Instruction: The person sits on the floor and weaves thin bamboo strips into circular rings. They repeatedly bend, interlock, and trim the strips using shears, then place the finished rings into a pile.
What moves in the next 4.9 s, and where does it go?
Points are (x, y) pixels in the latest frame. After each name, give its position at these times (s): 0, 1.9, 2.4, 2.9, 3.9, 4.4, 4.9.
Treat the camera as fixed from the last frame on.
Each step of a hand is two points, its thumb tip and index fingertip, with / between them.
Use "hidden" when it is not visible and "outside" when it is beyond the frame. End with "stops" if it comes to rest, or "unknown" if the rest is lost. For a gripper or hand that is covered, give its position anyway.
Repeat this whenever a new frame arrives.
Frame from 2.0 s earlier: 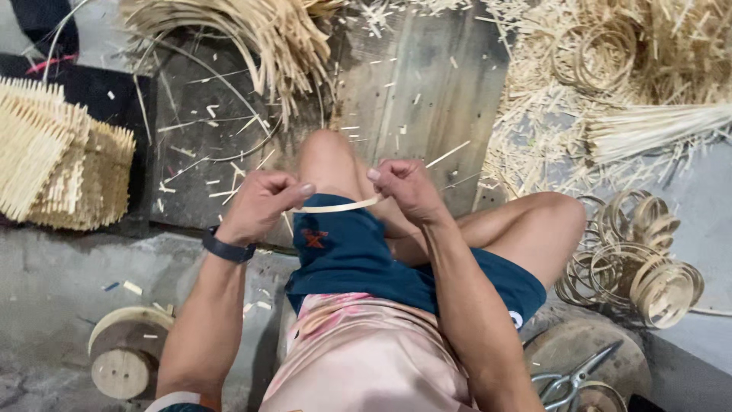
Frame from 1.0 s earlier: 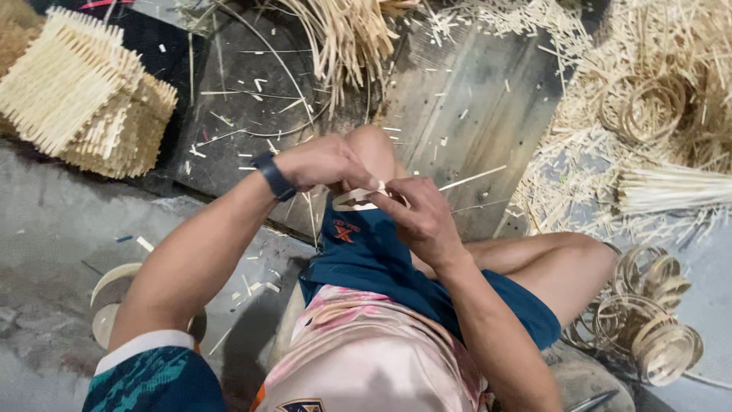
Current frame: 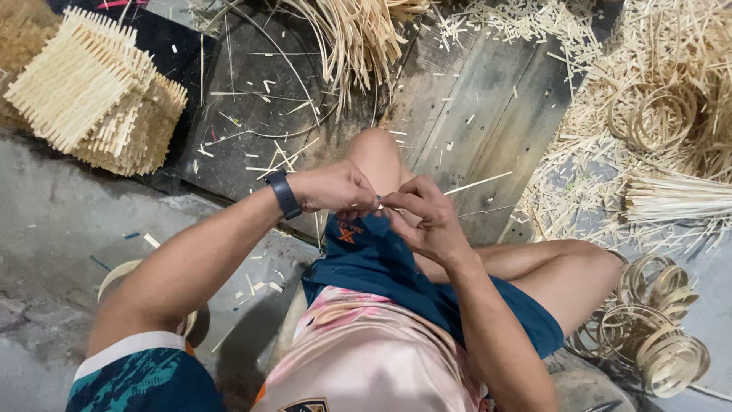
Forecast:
flat bamboo strip for a ring: (375, 209) hidden hidden hidden (379, 177) (427, 223) (447, 232)
thin bamboo binding strip: hidden hidden hidden (597, 238) (465, 239) (406, 297) (397, 300)
right hand: (389, 215)/(386, 201) (627, 214)/(634, 211) (639, 219)/(644, 212) (607, 229)/(613, 229) (488, 285)/(498, 285) (433, 279)/(435, 270) (430, 271)/(433, 266)

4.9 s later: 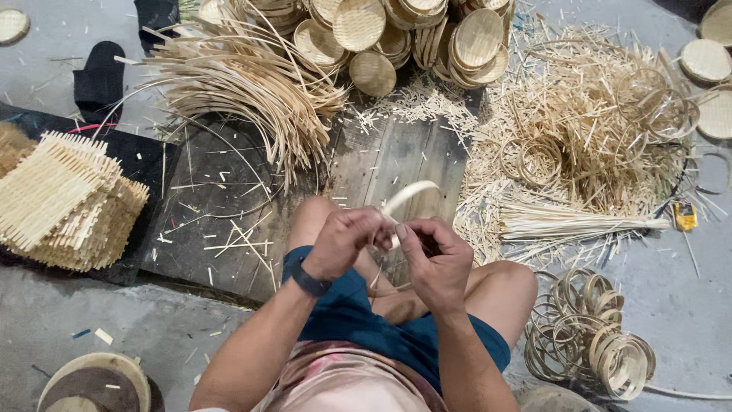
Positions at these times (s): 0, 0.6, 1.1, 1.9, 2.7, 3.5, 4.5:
flat bamboo strip for a ring: (408, 206) (400, 203) (400, 209) (385, 211) (377, 221) (423, 268) (406, 235)
thin bamboo binding strip: (382, 261) (381, 260) (382, 266) (391, 216) (376, 273) (424, 234) (375, 228)
left hand: (375, 218)/(390, 227) (382, 227)/(393, 226) (383, 231)/(390, 234) (390, 237)/(392, 240) (378, 244)/(382, 245) (402, 279)/(408, 286) (388, 254)/(394, 253)
right hand: (402, 230)/(404, 228) (410, 230)/(414, 226) (404, 235)/(406, 236) (395, 230)/(397, 222) (383, 249)/(381, 245) (395, 230)/(387, 241) (393, 247)/(389, 248)

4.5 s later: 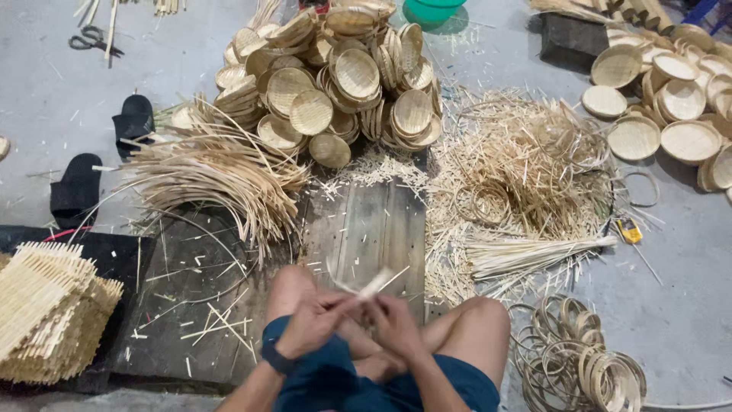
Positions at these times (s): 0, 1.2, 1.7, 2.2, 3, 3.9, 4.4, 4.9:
flat bamboo strip for a ring: (373, 286) (372, 351) (367, 349) (390, 336) (372, 348) (359, 359) (346, 309) (346, 320)
thin bamboo binding strip: (343, 285) (375, 371) (399, 301) (349, 279) (333, 293) (319, 301) (343, 366) (344, 382)
left hand: (358, 308)/(364, 306) (354, 309)/(365, 305) (362, 318)/(362, 319) (372, 314)/(369, 318) (368, 311)/(360, 323) (364, 317)/(355, 329) (333, 320)/(333, 307) (325, 320)/(328, 310)
right hand: (363, 300)/(360, 302) (374, 297)/(370, 303) (429, 265)/(419, 268) (370, 308)/(368, 305) (375, 317)/(375, 311) (369, 329)/(368, 324) (335, 313)/(331, 327) (327, 344)/(341, 359)

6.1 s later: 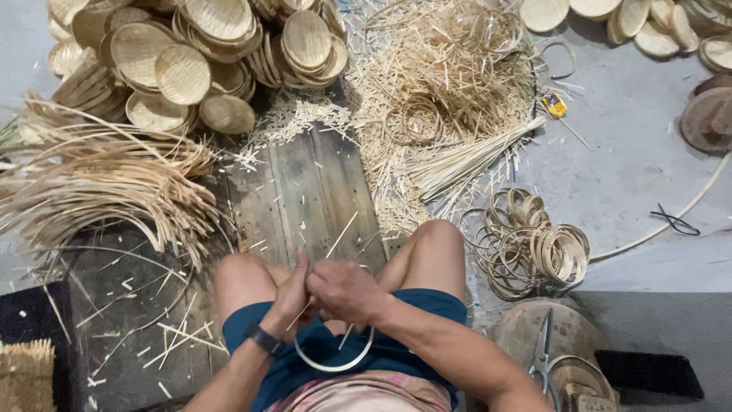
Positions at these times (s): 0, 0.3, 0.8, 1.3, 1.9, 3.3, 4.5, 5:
flat bamboo strip for a ring: (333, 340) (337, 312) (329, 269) hidden hidden hidden hidden hidden
thin bamboo binding strip: (347, 334) (357, 325) (350, 296) (371, 302) (365, 304) (375, 301) (350, 325) (364, 342)
flat bamboo strip for a ring: hidden hidden hidden hidden (170, 235) (363, 279) (291, 331) (275, 336)
curved bamboo strip: hidden hidden hidden hidden (189, 225) (251, 239) stops
left hand: (299, 250)/(310, 293) (303, 245)/(323, 264) (300, 234)/(297, 249) (202, 231)/(178, 234) (210, 262)/(213, 259) (271, 296)/(278, 283) (269, 307)/(256, 328) (259, 319)/(268, 322)
right hand: (312, 302)/(318, 289) (328, 267)/(325, 260) (359, 227)/(364, 249) (392, 213)/(382, 214) (330, 267)/(327, 265) (426, 230)/(420, 233) (308, 287)/(318, 294) (314, 325)/(283, 320)

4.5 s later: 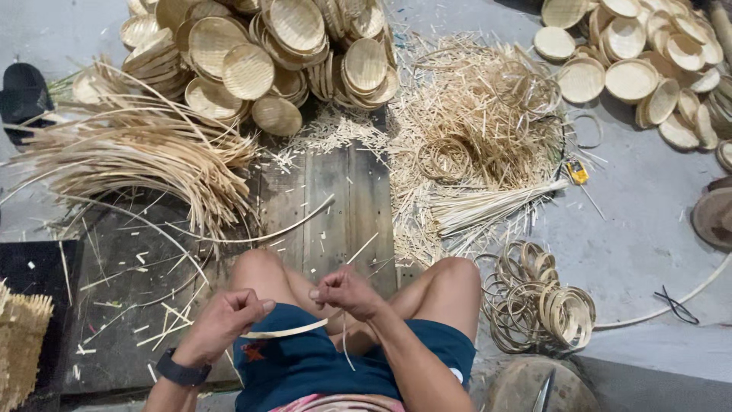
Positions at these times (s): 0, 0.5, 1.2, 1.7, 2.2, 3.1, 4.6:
thin bamboo binding strip: (344, 338) (358, 356) (307, 329) (337, 313) (367, 333) (348, 309) (329, 270)
flat bamboo strip for a ring: (286, 332) (271, 334) (285, 333) (295, 271) (334, 244) (344, 248) (331, 264)
left hand: (269, 304)/(252, 323) (257, 314)/(264, 319) (279, 331)/(275, 342) (272, 295)/(283, 297) (315, 274)/(325, 275) (303, 257)/(316, 260) (336, 291)/(335, 292)
right hand: (311, 292)/(319, 301) (312, 330)/(284, 319) (290, 338)/(288, 329) (324, 284)/(320, 283) (341, 273)/(340, 269) (345, 275)/(348, 270) (343, 285)/(346, 274)

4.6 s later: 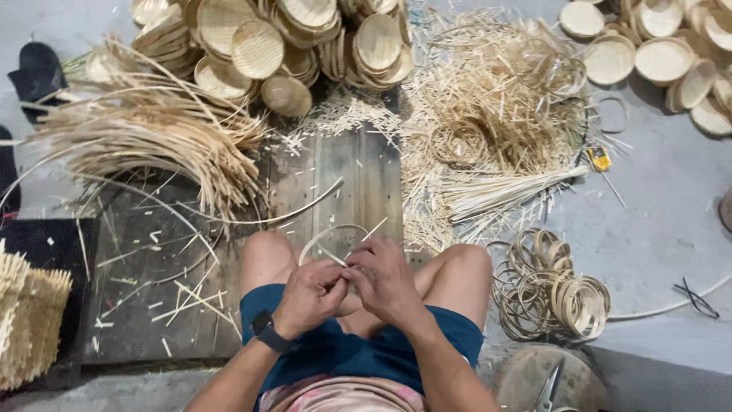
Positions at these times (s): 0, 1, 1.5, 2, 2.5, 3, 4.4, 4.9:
thin bamboo binding strip: (334, 257) (307, 250) (373, 263) (349, 248) (344, 278) (379, 254) (309, 309) (295, 268)
flat bamboo strip for a ring: (336, 252) (343, 253) (393, 299) (304, 329) (374, 274) (355, 244) (330, 301) (318, 271)
left hand: (341, 278)/(340, 280) (338, 284)/(343, 279) (363, 308)/(361, 320) (329, 273)/(336, 270) (345, 294)/(356, 290) (338, 264)/(338, 248) (322, 276)/(331, 279) (302, 262)/(295, 259)
right hand: (348, 272)/(351, 261) (346, 282)/(346, 275) (352, 267)/(349, 276) (339, 298)/(339, 292) (346, 260)/(337, 267) (346, 262)/(340, 258) (344, 279)/(349, 273) (351, 268)/(351, 264)

